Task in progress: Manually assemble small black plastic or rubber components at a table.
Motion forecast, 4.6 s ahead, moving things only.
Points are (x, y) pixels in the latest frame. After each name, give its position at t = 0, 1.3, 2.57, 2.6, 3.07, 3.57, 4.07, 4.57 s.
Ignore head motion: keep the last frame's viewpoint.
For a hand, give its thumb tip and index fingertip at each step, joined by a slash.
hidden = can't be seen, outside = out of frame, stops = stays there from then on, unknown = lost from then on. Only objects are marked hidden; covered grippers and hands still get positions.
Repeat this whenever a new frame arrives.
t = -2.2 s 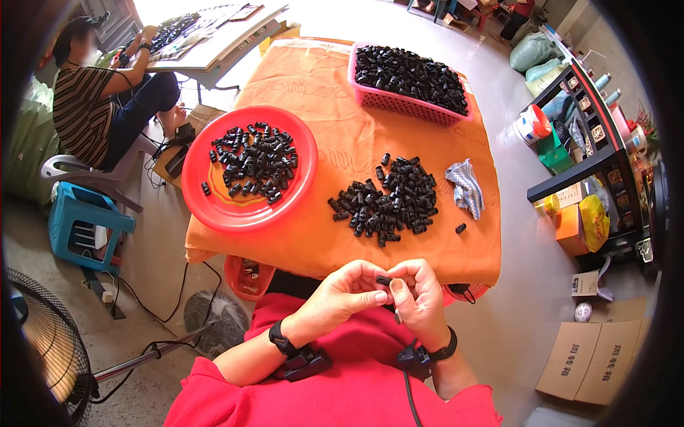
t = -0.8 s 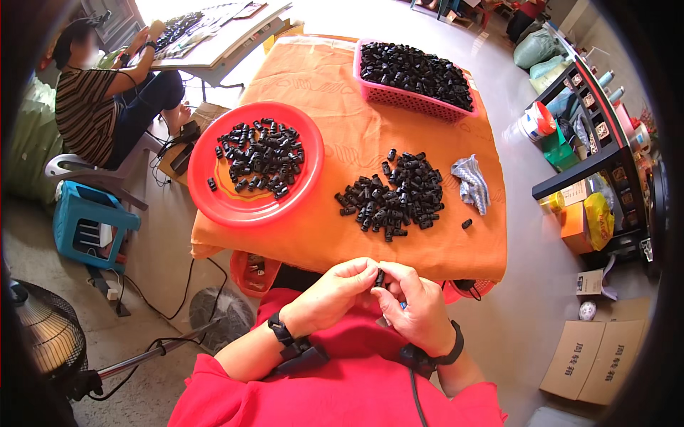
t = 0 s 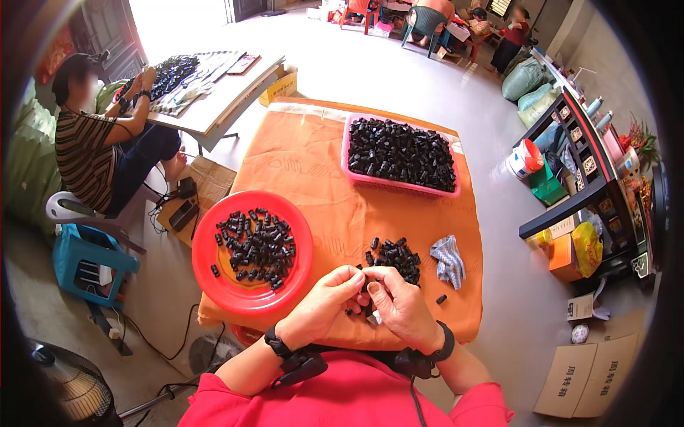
small thin metal tool with white handle: (375, 316) (384, 300) (373, 308) (373, 308) (367, 299) (364, 298) stops
right hand: (372, 287)/(368, 273) (379, 273)/(374, 270) (369, 285)/(366, 280) (370, 284)/(366, 279) (370, 276)/(369, 271) stops

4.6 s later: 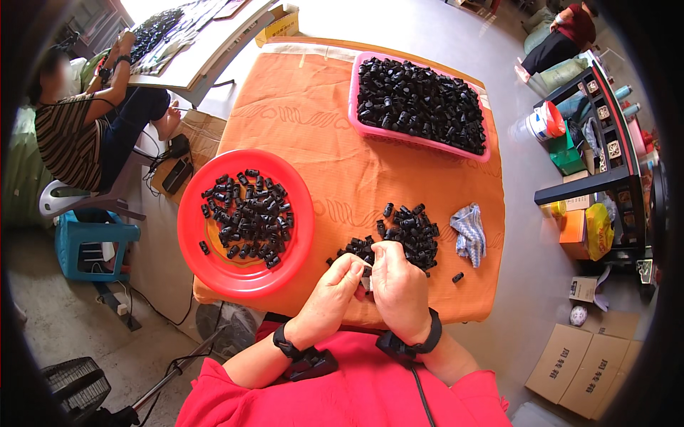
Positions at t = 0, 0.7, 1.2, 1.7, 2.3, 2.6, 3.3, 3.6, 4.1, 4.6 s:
small black cylindrical component: (367, 272) (363, 271) (368, 279) (373, 286) (364, 277) stops
small thin metal tool with white handle: (370, 281) (367, 278) (367, 279) (384, 270) (375, 286) (371, 285) stops
right hand: (378, 254)/(378, 251) (372, 252)/(372, 251) (372, 251)/(371, 252) (389, 242)/(388, 239) (380, 258)/(380, 252) (378, 258)/(379, 251) (377, 258)/(378, 254) stops

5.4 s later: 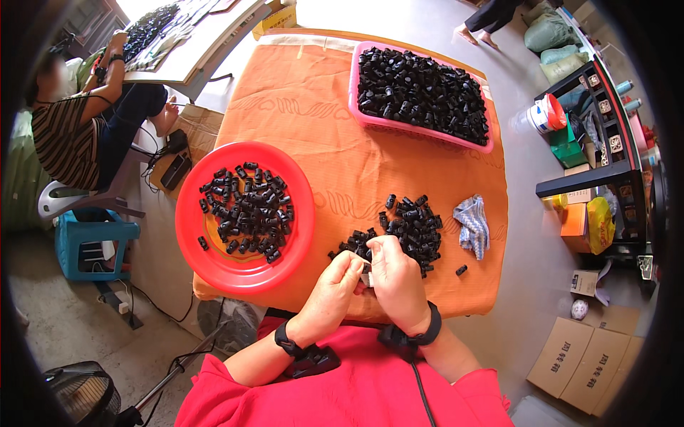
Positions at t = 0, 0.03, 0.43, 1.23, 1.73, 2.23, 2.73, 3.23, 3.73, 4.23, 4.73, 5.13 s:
small thin metal tool with white handle: (369, 278) (369, 277) (369, 278) (380, 290) (382, 295) (381, 297) (373, 284) stops
right hand: (375, 250)/(376, 244) (375, 250)/(376, 244) (377, 254)/(377, 245) (379, 261)/(379, 253) (379, 264)/(377, 266) (378, 264)/(377, 266) (381, 253)/(383, 251) (382, 253)/(385, 252) (383, 253)/(385, 252) (380, 252)/(381, 252) (381, 249)/(382, 250) (382, 256)/(383, 250)

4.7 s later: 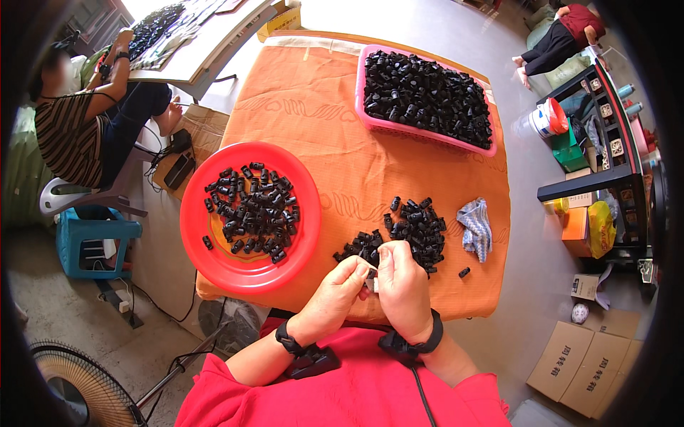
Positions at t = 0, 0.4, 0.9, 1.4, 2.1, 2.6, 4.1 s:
small thin metal tool with white handle: (374, 283) (375, 283) (375, 283) (388, 271) (384, 299) (383, 303) (405, 274)
left hand: (365, 267)/(373, 274) (366, 268)/(374, 276) (367, 267)/(375, 276) (367, 271)/(376, 282) (365, 268)/(374, 277) (363, 264)/(371, 276) (270, 220)/(279, 201)
right hand: (387, 250)/(387, 252) (387, 258)/(388, 252) (387, 256)/(388, 250) (407, 246)/(406, 243) (383, 267)/(383, 262) (380, 271)/(381, 272) (406, 259)/(407, 261)

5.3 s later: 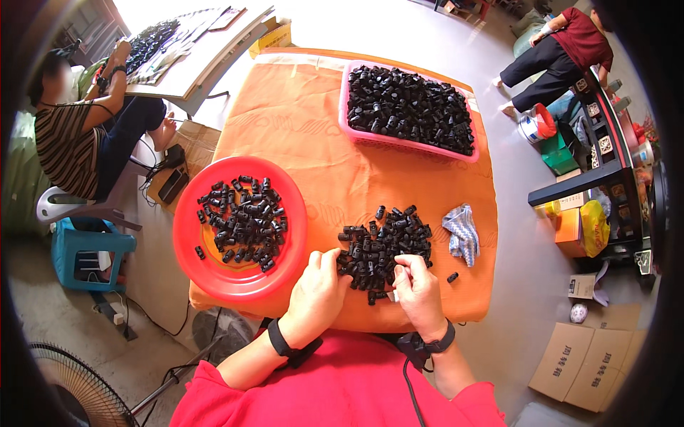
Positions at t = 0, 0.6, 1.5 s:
small thin metal tool with white handle: (397, 292) (394, 297) (396, 319)
left hand: (347, 280)/(339, 252) (357, 263)/(356, 245) (347, 303)/(337, 287)
right hand: (397, 270)/(397, 262) (397, 275)/(396, 267) (399, 298)/(397, 294)

